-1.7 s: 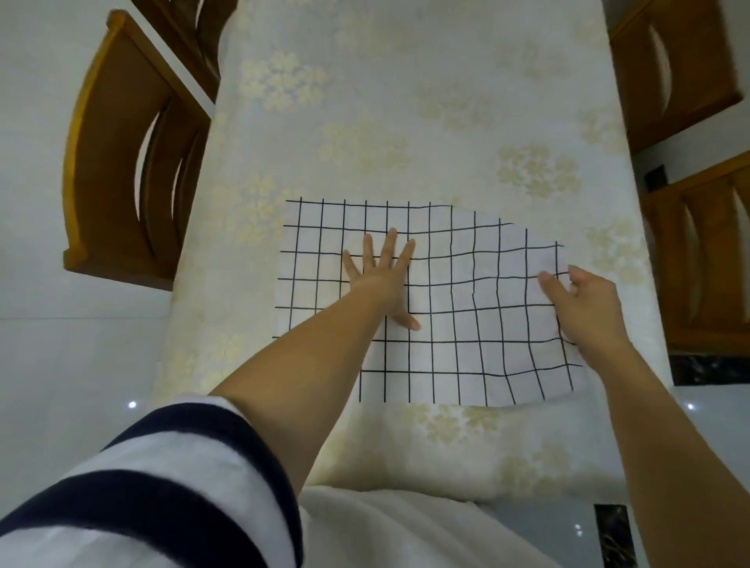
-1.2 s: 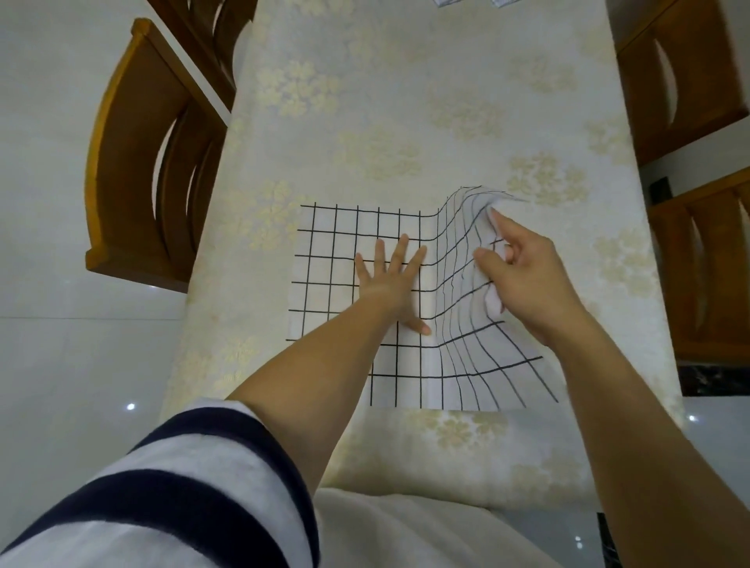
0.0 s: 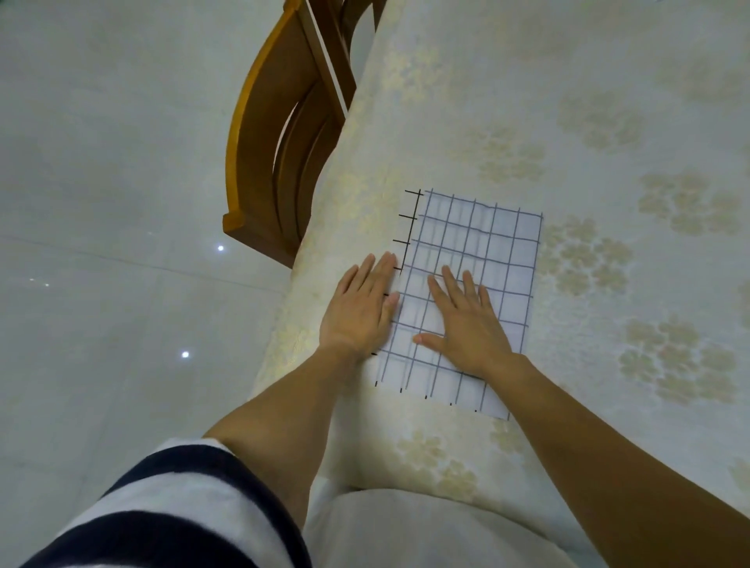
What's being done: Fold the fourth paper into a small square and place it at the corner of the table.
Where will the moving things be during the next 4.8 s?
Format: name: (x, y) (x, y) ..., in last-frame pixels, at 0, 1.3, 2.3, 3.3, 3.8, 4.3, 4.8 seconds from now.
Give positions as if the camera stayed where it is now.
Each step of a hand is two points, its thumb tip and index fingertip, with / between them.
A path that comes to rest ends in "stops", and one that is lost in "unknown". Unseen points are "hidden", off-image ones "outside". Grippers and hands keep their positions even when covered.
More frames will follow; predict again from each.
white grid-patterned paper: (459, 302) (450, 299) (451, 296) (520, 377) (536, 321) (536, 313) (534, 311)
left hand: (394, 291)/(388, 256) (523, 372)/(518, 311) (510, 369)/(521, 299) (510, 266)/(505, 268) (482, 231)/(474, 236) (457, 236)/(472, 210) (486, 261)/(484, 225)
right hand: (413, 333)/(434, 274) (524, 311)/(525, 276) (531, 254)/(552, 225) (600, 359)/(608, 357) (624, 275)/(621, 276) (632, 260)/(656, 243) (609, 288)/(627, 263)

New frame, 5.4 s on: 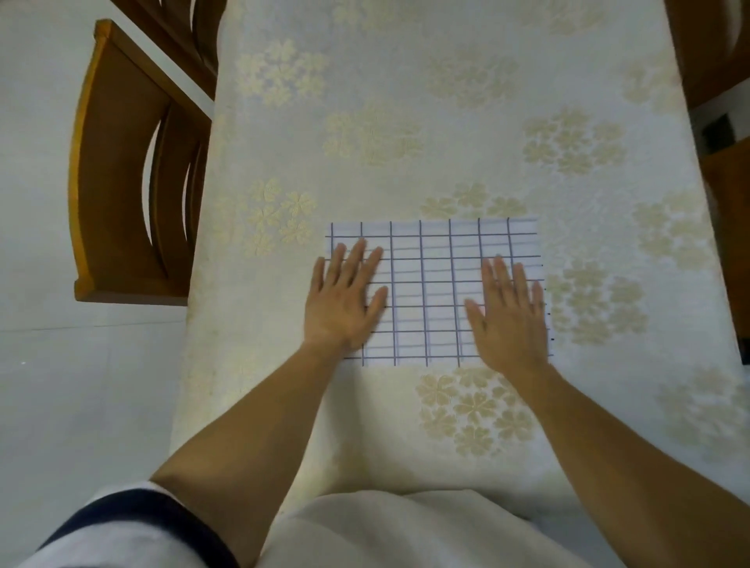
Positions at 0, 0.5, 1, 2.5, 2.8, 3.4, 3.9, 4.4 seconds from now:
white grid-patterned paper: (436, 290) (436, 291) (439, 291) (377, 299) (380, 291) (379, 295) stops
left hand: (383, 287)/(375, 248) (435, 320)/(418, 230) (438, 332)/(421, 230) (339, 275)/(326, 239) (320, 271)/(320, 241) (328, 276)/(331, 243) (330, 280)/(332, 246) (418, 292)/(435, 264)
right hand: (471, 300)/(493, 262) (514, 266)/(551, 265) (526, 262)/(536, 275) (378, 268)/(393, 225) (325, 300)/(335, 254) (398, 266)/(411, 235) (418, 310)/(424, 270) (425, 320)/(454, 305)

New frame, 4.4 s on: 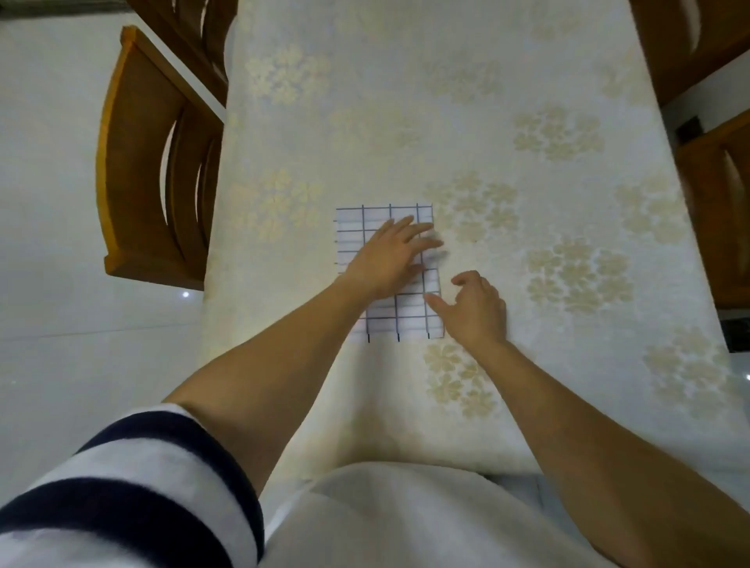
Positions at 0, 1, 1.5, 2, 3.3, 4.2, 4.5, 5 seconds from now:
white grid-patterned paper: (389, 274) (444, 308) (450, 298) (449, 295) (444, 297) (445, 298) (451, 299) (453, 298)
left hand: (422, 267)/(437, 240) (422, 242)/(412, 247) (395, 251)/(389, 240) (425, 274)/(425, 240) (390, 282)/(379, 248) (393, 287)/(372, 246) (446, 314)/(434, 246) (445, 342)/(434, 245)
right hand: (430, 293)/(456, 280) (451, 262)/(458, 263) (492, 242)/(509, 217) (431, 286)/(434, 248) (490, 279)/(506, 249) (481, 278)/(498, 244) (469, 267)/(494, 246) (498, 288)/(505, 305)

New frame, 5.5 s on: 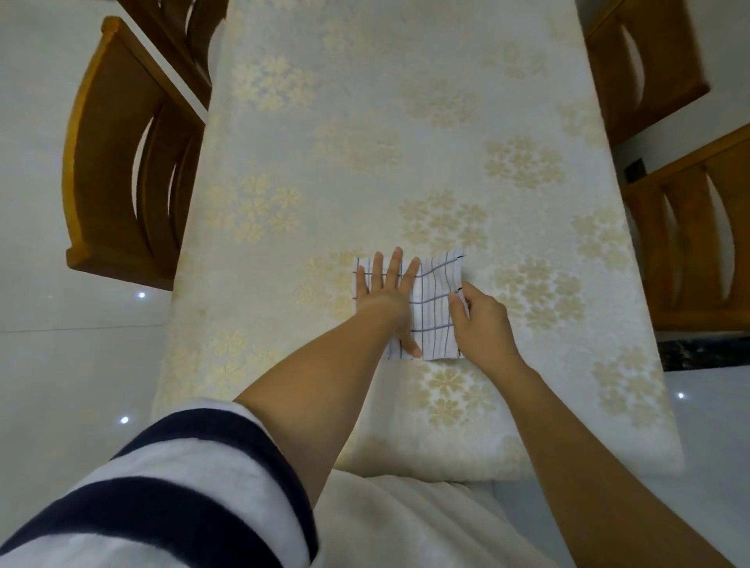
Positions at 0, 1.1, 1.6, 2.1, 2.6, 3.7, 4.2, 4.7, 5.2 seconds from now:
white grid-patterned paper: (418, 307) (381, 306) (382, 308) (387, 311) (416, 334) stops
left hand: (416, 353)/(408, 258) (359, 302)/(358, 265) (364, 306)/(349, 256) (399, 309)/(416, 276) (411, 290)/(394, 296) (381, 318)/(382, 283) (400, 325)/(404, 292) (375, 317)/(377, 282) (376, 329)/(377, 294)
right hand: (456, 294)/(447, 294) (393, 291)/(392, 270) (389, 297)/(400, 258) (402, 313)/(417, 317) (441, 306)/(443, 310) (452, 327)/(468, 294) (414, 329)/(423, 294) (454, 328)/(471, 295) (447, 338)/(467, 305)

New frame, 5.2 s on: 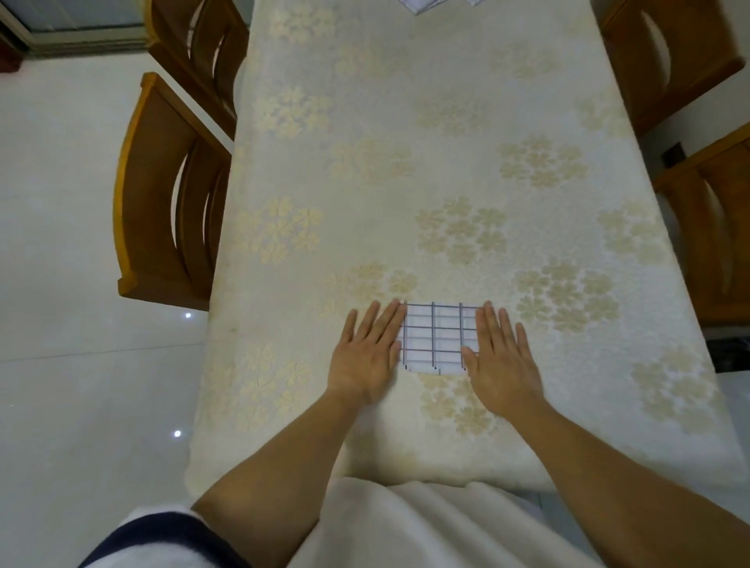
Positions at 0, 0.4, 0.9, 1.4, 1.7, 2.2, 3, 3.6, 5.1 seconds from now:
white grid-patterned paper: (441, 337) (440, 339) (448, 338) (424, 330) (351, 323) (23, 463) outside outside outside
left hand: (397, 339)/(397, 304) (418, 334)/(422, 302) (431, 318)/(420, 286) (383, 307)/(383, 310) (298, 325)/(302, 315) outside outside outside outside
right hand: (469, 344)/(488, 310) (452, 339)/(468, 303) (457, 325)/(476, 301) (456, 312)/(470, 323) (384, 285)/(384, 291) (56, 428)/(64, 413) outside outside outside

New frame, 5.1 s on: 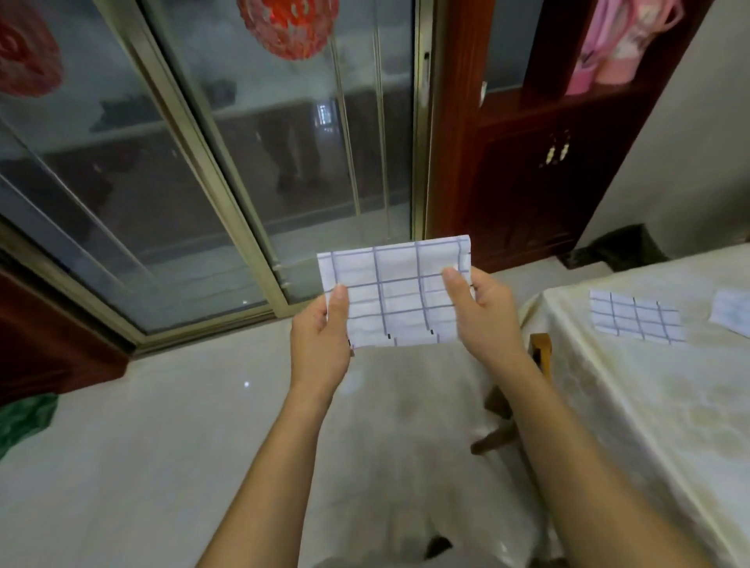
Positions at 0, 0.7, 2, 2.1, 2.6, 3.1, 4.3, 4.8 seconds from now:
white grid-patterned paper: (396, 293) (404, 180) (621, 114) (636, 101) (706, 120) outside outside outside
left hand: (339, 285)/(355, 323) (370, 165)/(379, 184) (605, 97)/(594, 119) (620, 90)/(605, 101) (697, 106)/(685, 115) outside outside outside
right hand: (450, 265)/(443, 291) (441, 173)/(432, 190) (652, 109)/(641, 116) (667, 96)/(655, 106) (739, 120)/(717, 134) outside outside outside

